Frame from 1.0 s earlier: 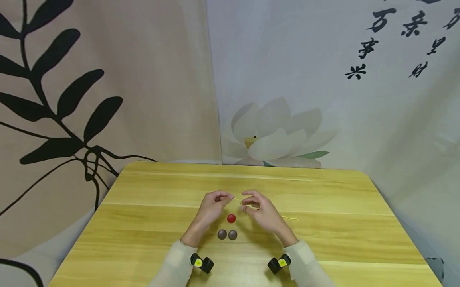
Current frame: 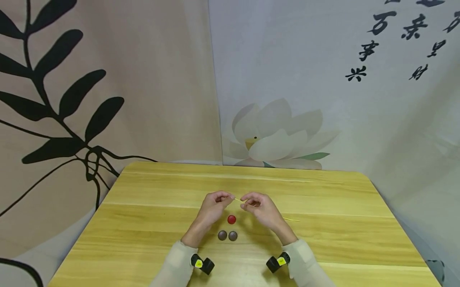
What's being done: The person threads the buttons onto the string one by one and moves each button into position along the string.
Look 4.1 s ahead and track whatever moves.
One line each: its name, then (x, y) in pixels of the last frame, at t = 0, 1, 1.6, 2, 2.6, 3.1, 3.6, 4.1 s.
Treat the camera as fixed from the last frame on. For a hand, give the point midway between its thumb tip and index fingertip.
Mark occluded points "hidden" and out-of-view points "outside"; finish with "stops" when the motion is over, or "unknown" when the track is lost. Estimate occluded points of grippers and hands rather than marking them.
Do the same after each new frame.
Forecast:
thin yellow string: (254, 206) (253, 205) (254, 203) (257, 203) (262, 212) stops
left hand: (229, 198) (230, 198) (230, 198) (228, 203) (226, 210) (227, 212) (228, 215) (228, 218)
right hand: (236, 203) (238, 203) (240, 201) (243, 200) (250, 200) (252, 201) stops

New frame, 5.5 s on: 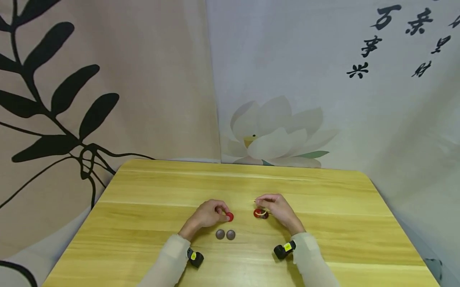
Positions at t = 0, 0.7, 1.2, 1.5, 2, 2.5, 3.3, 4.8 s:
thin yellow string: (264, 212) (263, 212) (261, 211) (260, 211) (259, 209) (259, 208) (260, 204) (256, 206)
round red button: (229, 217) (229, 217) (228, 214) (228, 212) (226, 209) (226, 207) (229, 201) (233, 202)
left hand: (225, 217) (223, 216) (223, 213) (223, 211) (220, 208) (220, 206) (223, 200) (227, 201)
right hand: (252, 201) (249, 200) (248, 200) (247, 201) (246, 200) (245, 199) (242, 202) (237, 206)

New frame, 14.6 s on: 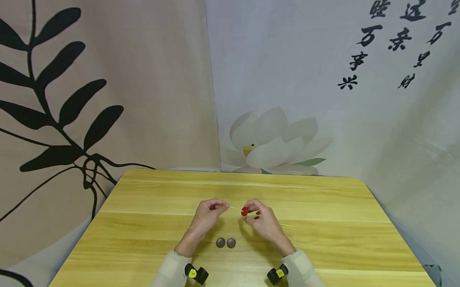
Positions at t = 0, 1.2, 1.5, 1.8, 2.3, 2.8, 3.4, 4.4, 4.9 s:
round red button: (245, 211) (251, 216) (252, 217) (254, 217) (254, 219) (254, 220) (254, 220) hidden hidden
right hand: (239, 213) (245, 217) (247, 218) (248, 218) (250, 220) (250, 221) (250, 222) (237, 208) (232, 207)

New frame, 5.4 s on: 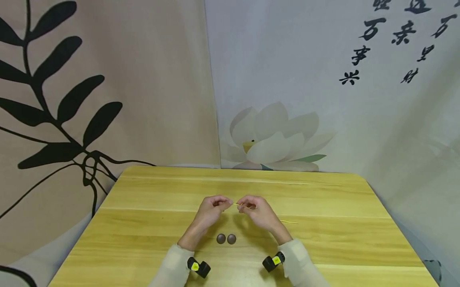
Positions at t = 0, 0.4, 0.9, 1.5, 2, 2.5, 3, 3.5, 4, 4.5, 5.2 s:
thin yellow string: (252, 208) (252, 207) (253, 212) (256, 212) (258, 214) stops
left hand: (227, 202) (228, 202) (224, 209) (220, 224) (219, 231) (219, 234) (219, 236) (218, 237) (217, 236) (218, 236) (217, 229)
right hand: (234, 206) (235, 205) (241, 202) (246, 201) (246, 204) stops

